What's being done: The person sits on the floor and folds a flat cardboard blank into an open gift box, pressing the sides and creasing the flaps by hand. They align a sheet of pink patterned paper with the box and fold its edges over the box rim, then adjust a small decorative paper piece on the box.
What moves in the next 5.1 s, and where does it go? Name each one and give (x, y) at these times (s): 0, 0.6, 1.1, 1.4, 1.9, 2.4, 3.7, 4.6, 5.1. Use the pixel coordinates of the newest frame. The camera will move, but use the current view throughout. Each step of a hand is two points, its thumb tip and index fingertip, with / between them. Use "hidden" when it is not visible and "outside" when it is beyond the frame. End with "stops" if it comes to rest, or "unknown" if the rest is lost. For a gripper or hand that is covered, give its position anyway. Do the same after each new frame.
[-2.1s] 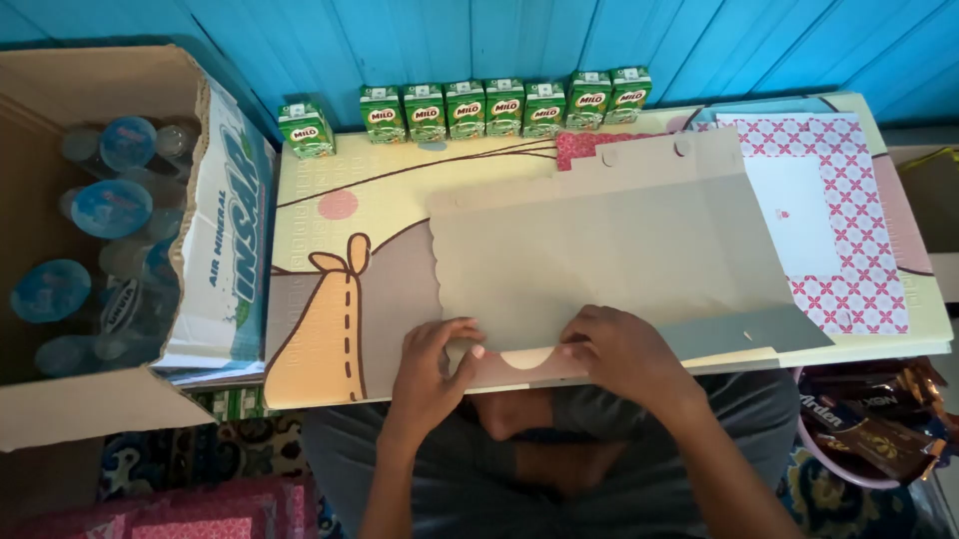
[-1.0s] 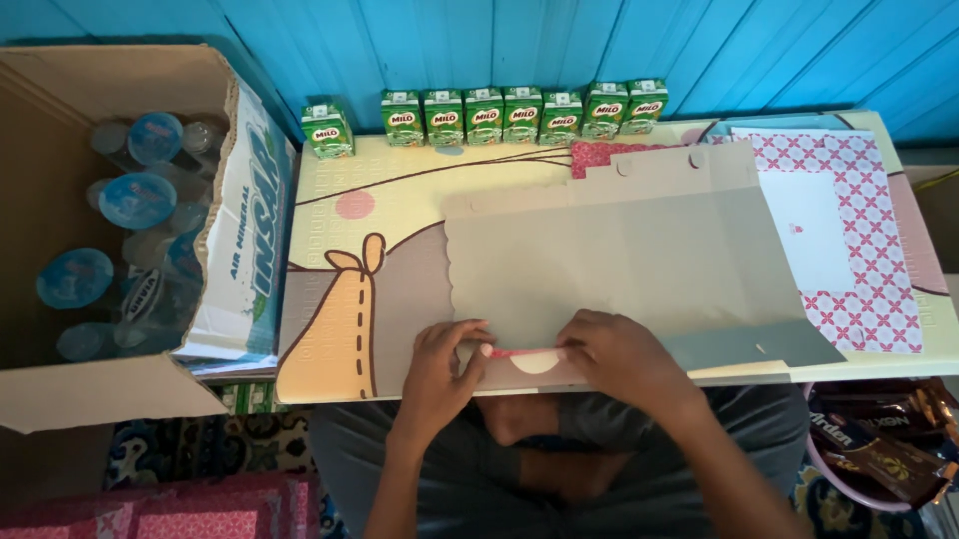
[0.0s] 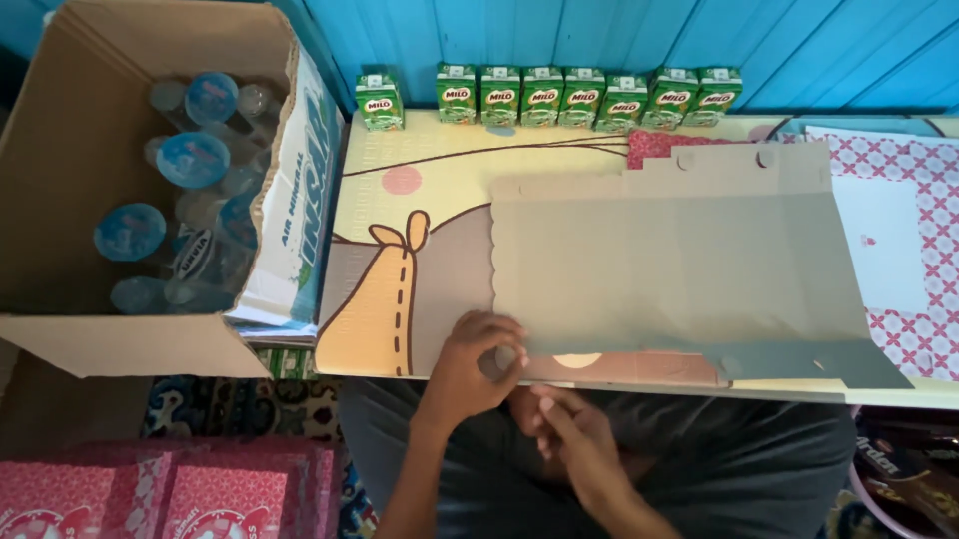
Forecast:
left hand: (521, 363)/(519, 351) (525, 378)/(517, 377) (530, 368)/(524, 366) (524, 364)/(524, 353) (530, 359)/(530, 339) (533, 352)/(532, 346) (538, 346)/(533, 343) (534, 339)/(535, 334) (500, 385)/(486, 343)
right hand: (547, 407)/(532, 395) (558, 376)/(546, 388) (548, 410)/(532, 391) (585, 379)/(584, 357) (602, 341)/(595, 335) (610, 339)/(608, 337) (611, 342)/(608, 334) (612, 342)/(612, 336) (609, 353)/(605, 341)

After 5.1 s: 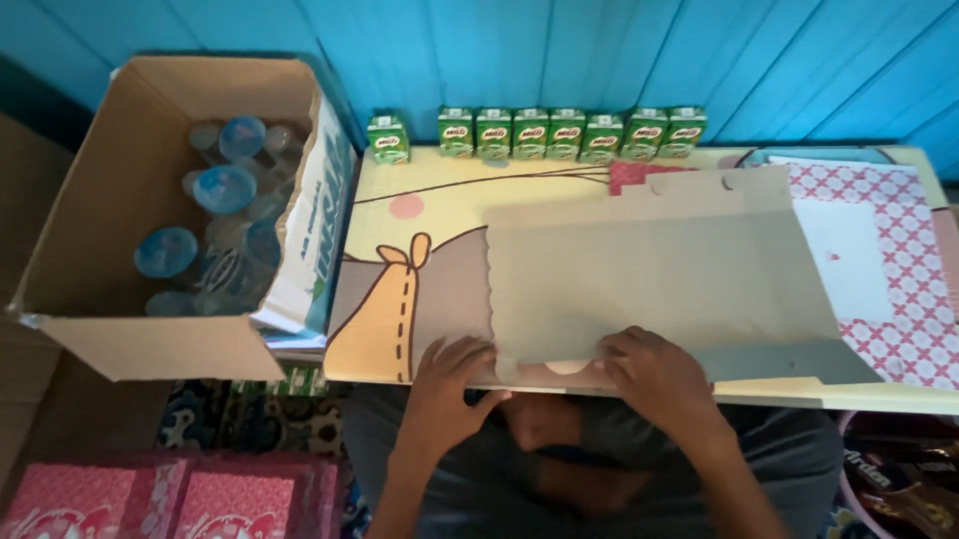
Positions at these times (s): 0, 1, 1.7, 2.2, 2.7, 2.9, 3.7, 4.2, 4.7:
left hand: (505, 393)/(493, 354) (504, 378)/(500, 372) (504, 360)/(498, 355) (499, 359)/(505, 351) (490, 370)/(510, 342) stops
right hand: (608, 366)/(605, 356) (544, 375)/(536, 373) (529, 385)/(536, 365) (514, 367)/(517, 359) (510, 376)/(518, 366) (509, 373)/(511, 368) (508, 357)/(508, 356) (508, 367)/(508, 362) (505, 374)/(504, 366)

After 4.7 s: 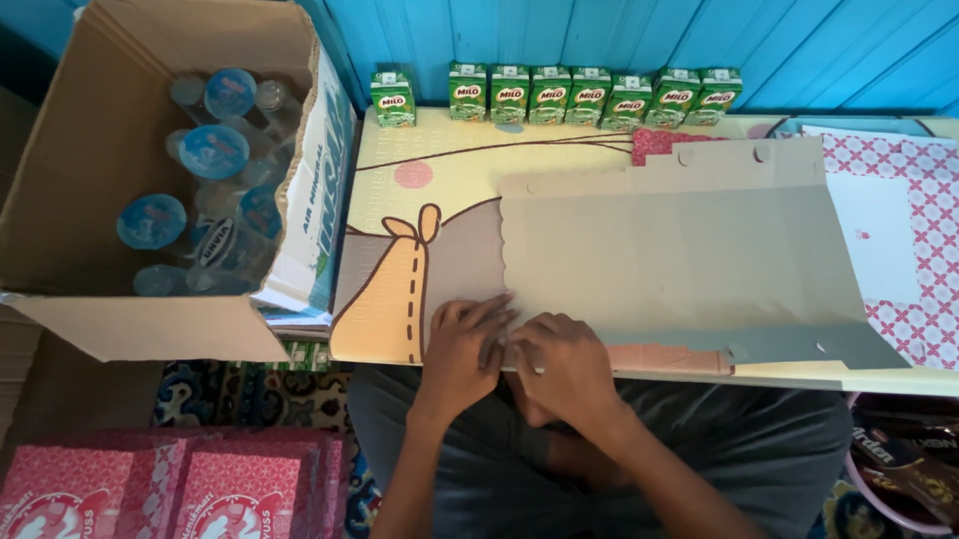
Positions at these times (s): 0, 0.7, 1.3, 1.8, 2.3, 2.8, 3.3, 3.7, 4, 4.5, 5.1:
left hand: (502, 344)/(518, 316) (503, 347)/(517, 318) (516, 343)/(517, 329) (521, 347)/(515, 338) (519, 341)/(508, 337) (519, 343)/(506, 340) (522, 346)/(509, 344) (523, 353)/(512, 348) (521, 348)/(506, 343) (522, 344)/(504, 344) (517, 346)/(508, 323)
right hand: (516, 350)/(516, 342) (515, 340)/(517, 334) (596, 346)/(592, 342) (598, 341)/(596, 334) (602, 332)/(604, 326) (608, 338)/(608, 329) (610, 346)/(613, 339) (614, 346)/(615, 337) (610, 339)/(616, 333) (610, 337)/(614, 335) (600, 428)/(606, 377)

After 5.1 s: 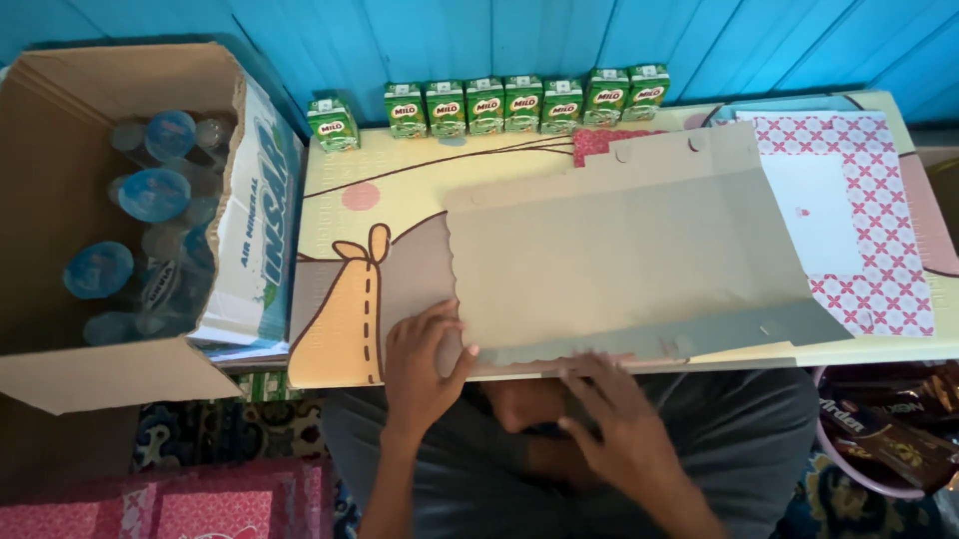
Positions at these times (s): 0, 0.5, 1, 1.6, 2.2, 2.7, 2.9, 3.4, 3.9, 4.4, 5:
left hand: (474, 351)/(462, 329) (477, 362)/(464, 317) (484, 354)/(471, 313) (473, 324)/(462, 288) (476, 241)/(451, 233) (466, 222)/(450, 216) (463, 218)/(452, 217) (466, 232)/(451, 226) (498, 346)/(458, 314) (503, 355)/(457, 307) (500, 358)/(461, 310)
right hand: (566, 422)/(565, 371) (501, 387)/(508, 313) (476, 255)/(486, 197) (477, 254)/(484, 197) (492, 249)/(477, 197) (486, 247)/(477, 198) stops

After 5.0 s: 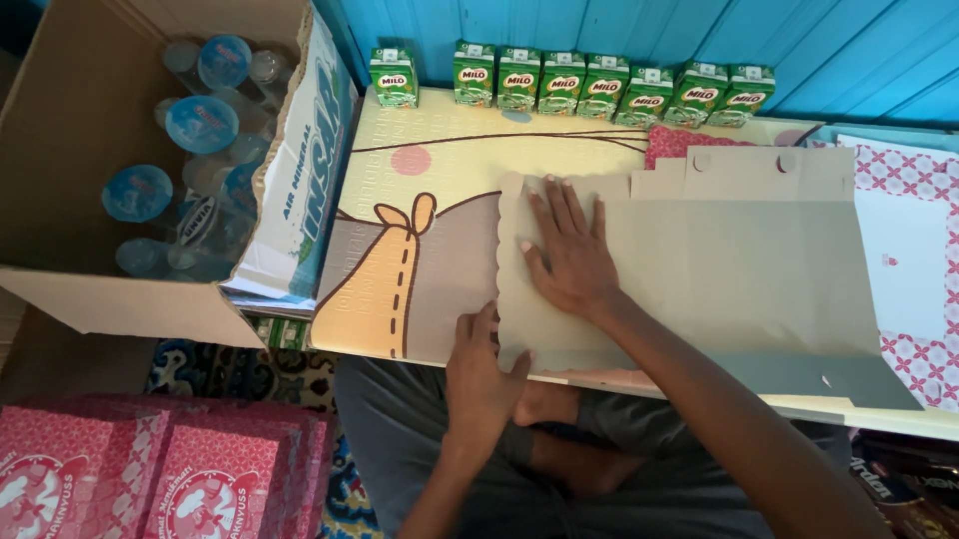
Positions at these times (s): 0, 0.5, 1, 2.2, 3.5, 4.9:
left hand: (530, 361)/(497, 304) (523, 361)/(499, 300) (528, 362)/(521, 301) (523, 323)/(522, 269) (535, 260)/(519, 214) (536, 221)/(530, 183)
right hand: (526, 247)/(529, 194) (536, 287)/(537, 227) (530, 289)/(536, 233) (542, 268)/(531, 210) (538, 248)/(528, 188) (535, 248)/(528, 188)

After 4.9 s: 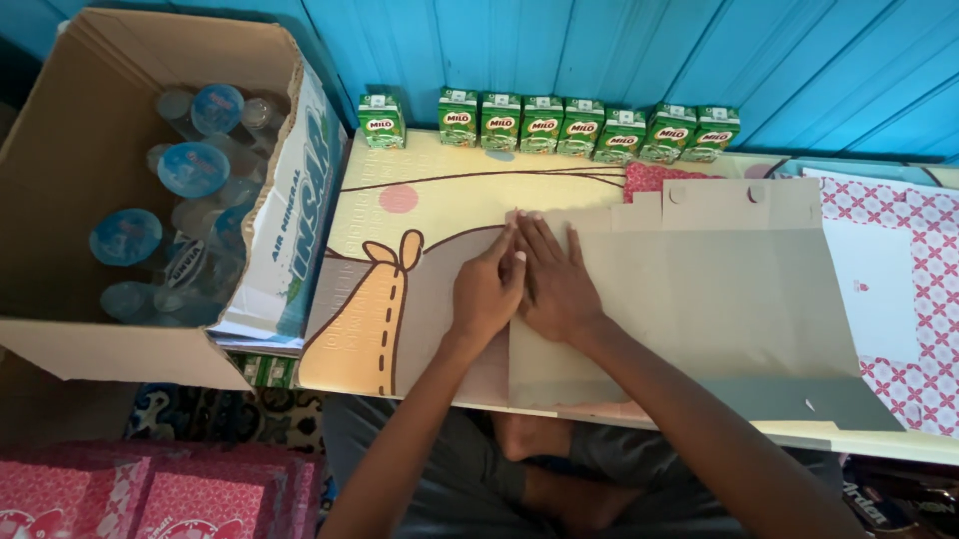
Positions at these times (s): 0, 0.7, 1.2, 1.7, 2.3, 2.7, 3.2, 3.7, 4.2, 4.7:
left hand: (519, 262)/(513, 224) (516, 260)/(509, 221) (501, 268)/(498, 244) (510, 293)/(501, 256) (514, 303)/(508, 256) (516, 299)/(507, 262) (516, 305)/(507, 266) (516, 335)/(512, 293) (506, 330)/(503, 291) (522, 336)/(514, 294)
right hand: (520, 286)/(512, 228) (520, 282)/(514, 229) (522, 278)/(512, 225) (518, 280)/(509, 227) (519, 284)/(512, 238) (518, 304)/(512, 254) (514, 309)/(508, 255) (515, 308)/(508, 253) (515, 321)/(513, 272) (512, 343)/(514, 282)

